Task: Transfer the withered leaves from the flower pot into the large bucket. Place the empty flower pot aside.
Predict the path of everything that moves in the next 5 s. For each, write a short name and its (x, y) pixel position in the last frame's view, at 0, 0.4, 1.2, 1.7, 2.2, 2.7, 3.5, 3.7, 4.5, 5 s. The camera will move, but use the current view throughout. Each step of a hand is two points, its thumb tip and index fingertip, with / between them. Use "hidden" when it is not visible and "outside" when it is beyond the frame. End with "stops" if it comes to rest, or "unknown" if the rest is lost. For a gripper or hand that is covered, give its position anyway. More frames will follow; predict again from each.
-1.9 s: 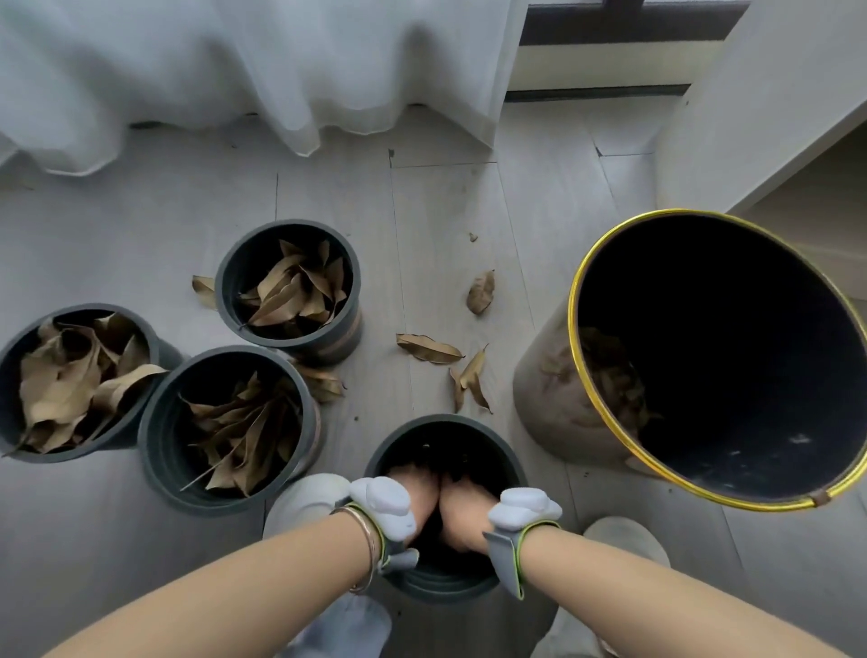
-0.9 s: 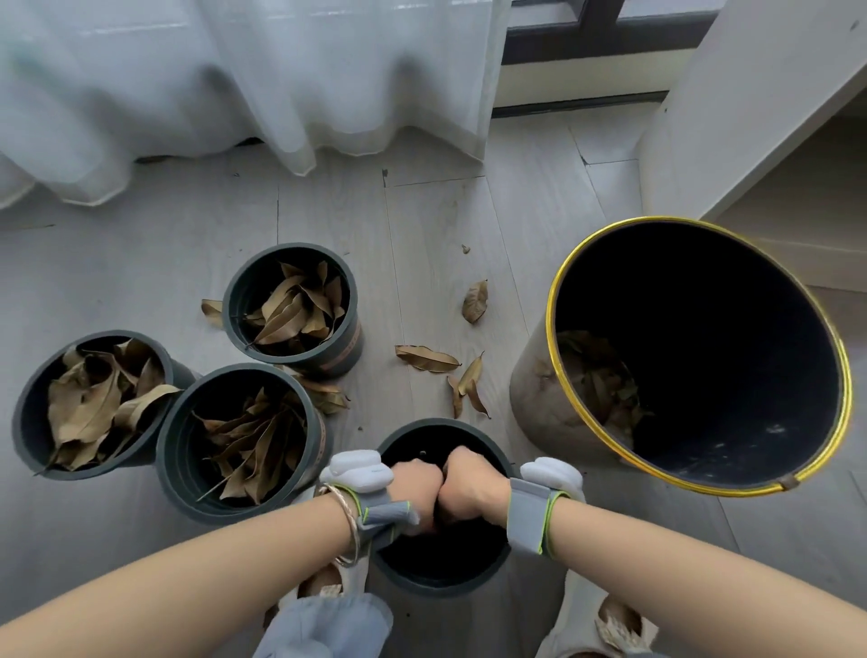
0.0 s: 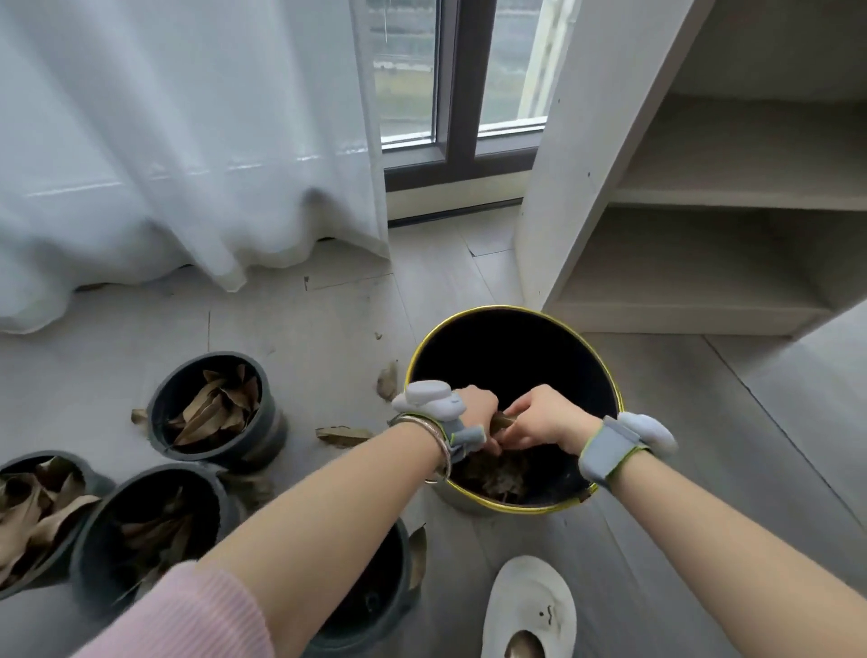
dark plastic flower pot: (355, 586) (355, 586) (356, 553) (337, 481) (355, 334) (434, 278) (366, 306) (366, 320) (811, 423) outside
bunch of withered leaves: (499, 425) (491, 443) hidden hidden hidden hidden hidden hidden hidden hidden
small leaf scrap: hidden hidden hidden hidden hidden hidden (483, 384) (498, 438) hidden hidden
left hand: (499, 448)/(483, 428) (485, 436)/(493, 419) (305, 532)/(287, 537) (284, 503)/(251, 517) (279, 378)/(240, 406) (343, 332)/(293, 363) (326, 338)/(295, 357) (322, 348)/(292, 365) (726, 421)/(687, 422) outside/(862, 656)
right hand: (501, 444)/(498, 434) (513, 453)/(501, 435) (444, 453)/(430, 449) (420, 471)/(405, 469) (334, 352)/(361, 314) (403, 269)/(412, 256) (484, 384)/(483, 371) (502, 440)/(496, 431) (830, 496)/(822, 487) outside

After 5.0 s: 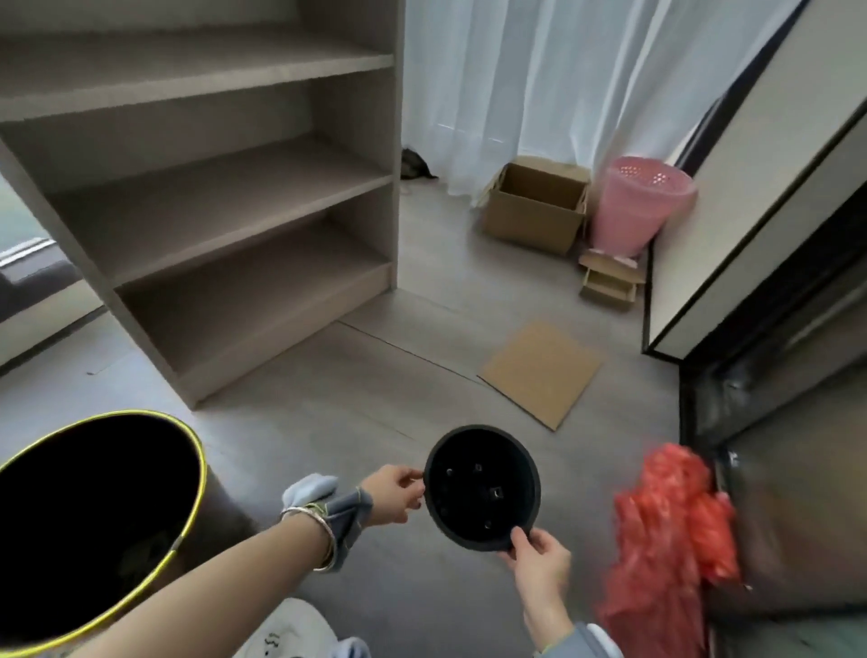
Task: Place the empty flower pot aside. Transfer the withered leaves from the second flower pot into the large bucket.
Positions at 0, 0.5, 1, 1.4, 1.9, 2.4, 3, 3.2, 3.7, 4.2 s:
dark plastic flower pot: (481, 487) (529, 515) (506, 511) (506, 511) hidden hidden hidden hidden hidden hidden
left hand: (421, 480)/(424, 475) (456, 530)/(461, 507) (286, 497)/(301, 507) outside outside outside outside outside outside outside
right hand: (514, 534)/(509, 535) (534, 567)/(539, 572) (393, 523)/(384, 530) (42, 579)/(26, 595) outside outside outside outside outside outside

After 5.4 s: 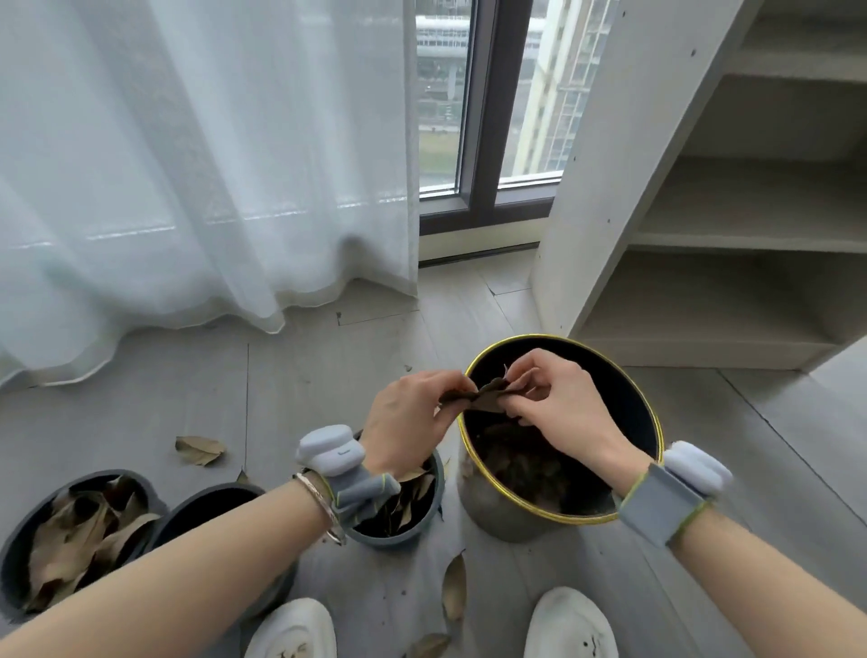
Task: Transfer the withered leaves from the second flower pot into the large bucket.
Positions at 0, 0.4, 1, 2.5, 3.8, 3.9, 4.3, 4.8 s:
bunch of withered leaves: (490, 395) (551, 446) hidden hidden hidden hidden hidden hidden
bunch of withered leaves: hidden hidden (398, 467) (381, 489) (531, 456) (519, 467) hidden hidden
left hand: (471, 398)/(482, 392) (534, 428)/(548, 431) (405, 415)/(408, 408) (373, 464)/(383, 463) (520, 431)/(529, 434) (522, 423)/(535, 416) (392, 466)/(390, 439) (374, 469)/(381, 458)
right hand: (503, 401)/(507, 383) (566, 449)/(552, 441) (443, 405)/(439, 394) (377, 481)/(384, 449) (536, 477)/(525, 456) (534, 470)/(523, 439) (428, 434)/(423, 424) (402, 498)/(393, 459)

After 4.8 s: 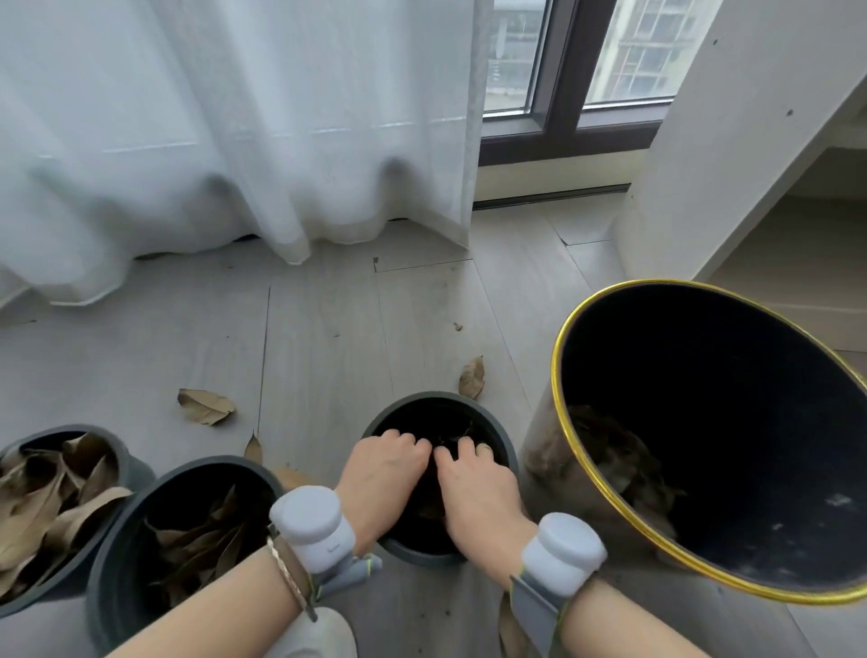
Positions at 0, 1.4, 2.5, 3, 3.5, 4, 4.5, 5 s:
bunch of withered leaves: hidden hidden hidden hidden (448, 468) (436, 472) (442, 479) (608, 371)
left hand: (413, 454)/(422, 439) (646, 339)/(639, 333) (451, 433)/(435, 417) (434, 485)/(429, 445) (439, 476)/(442, 451) (424, 463)/(452, 439) (417, 470)/(462, 439) (579, 381)/(636, 348)
right hand: (450, 497)/(439, 442) (660, 372)/(658, 369) (485, 455)/(469, 443) (455, 485)/(446, 452) (461, 472)/(447, 457) (449, 464)/(433, 445) (461, 451)/(442, 441) (643, 346)/(625, 343)

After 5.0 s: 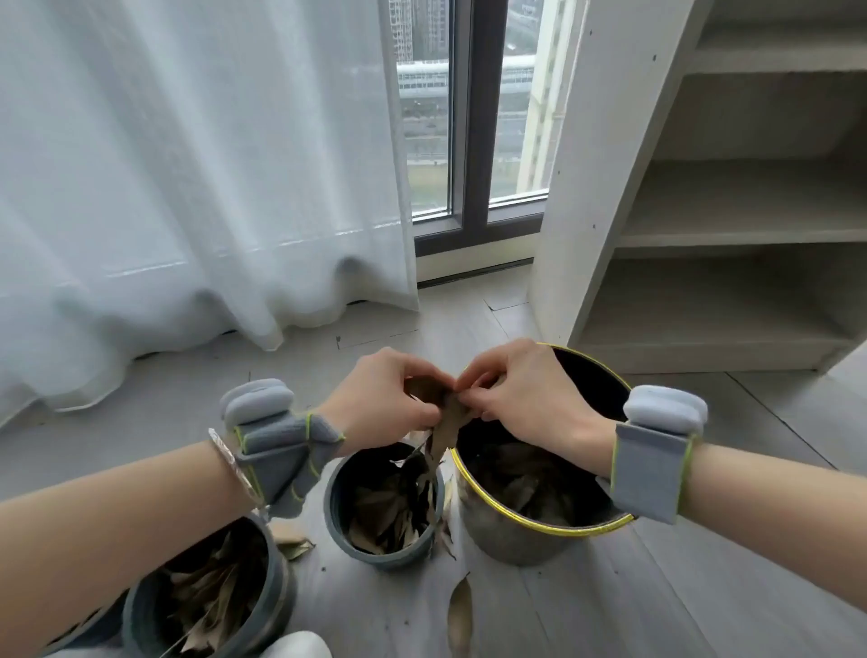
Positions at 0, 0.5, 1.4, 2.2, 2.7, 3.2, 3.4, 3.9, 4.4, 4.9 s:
bunch of withered leaves: (442, 411) (538, 452) hidden hidden hidden hidden hidden hidden hidden hidden
bunch of withered leaves: hidden hidden hidden hidden (393, 499) (386, 493) (403, 469) (527, 431) (544, 486) hidden
left hand: (428, 418)/(459, 397) (534, 435)/(552, 426) (386, 447)/(392, 444) (379, 507)/(381, 488) (383, 490)/(388, 483) (383, 465)/(397, 455) (398, 435)/(411, 427) (515, 406)/(522, 402) (535, 488)/(523, 483) (507, 431)/(516, 426)
right hand: (458, 396)/(443, 395) (552, 443)/(546, 438) (451, 399)/(438, 397) (402, 522)/(395, 491) (400, 501)/(393, 484) (401, 467)/(386, 457) (422, 435)/(402, 429) (537, 403)/(519, 399) (556, 470)/(543, 464) (530, 434)/(520, 427)

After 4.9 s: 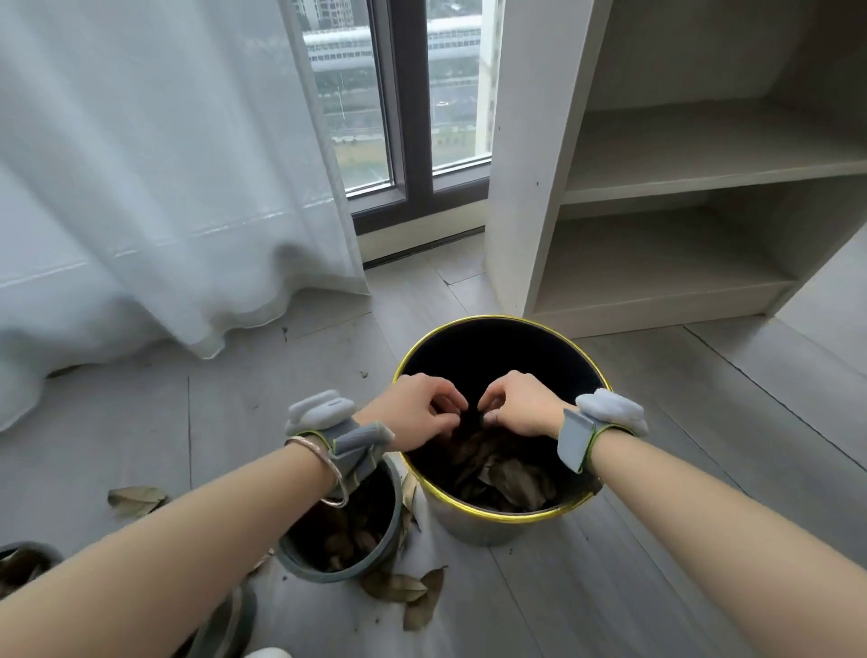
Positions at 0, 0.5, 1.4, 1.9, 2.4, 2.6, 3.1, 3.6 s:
bunch of withered leaves: hidden hidden hidden (333, 503) (385, 419) (450, 409) (505, 454) (491, 458)
left hand: (456, 415)/(467, 408) (325, 508)/(319, 481) (330, 500)/(331, 509) (330, 499)/(343, 483) (380, 412)/(394, 396) (439, 404)/(446, 390) (459, 432)/(477, 416) (404, 407)/(414, 404)
right hand: (485, 414)/(475, 407) (348, 520)/(342, 488) (357, 480)/(357, 481) (343, 470)/(344, 471) (413, 392)/(393, 386) (472, 391)/(450, 387) (524, 453)/(511, 441) (497, 414)/(487, 405)

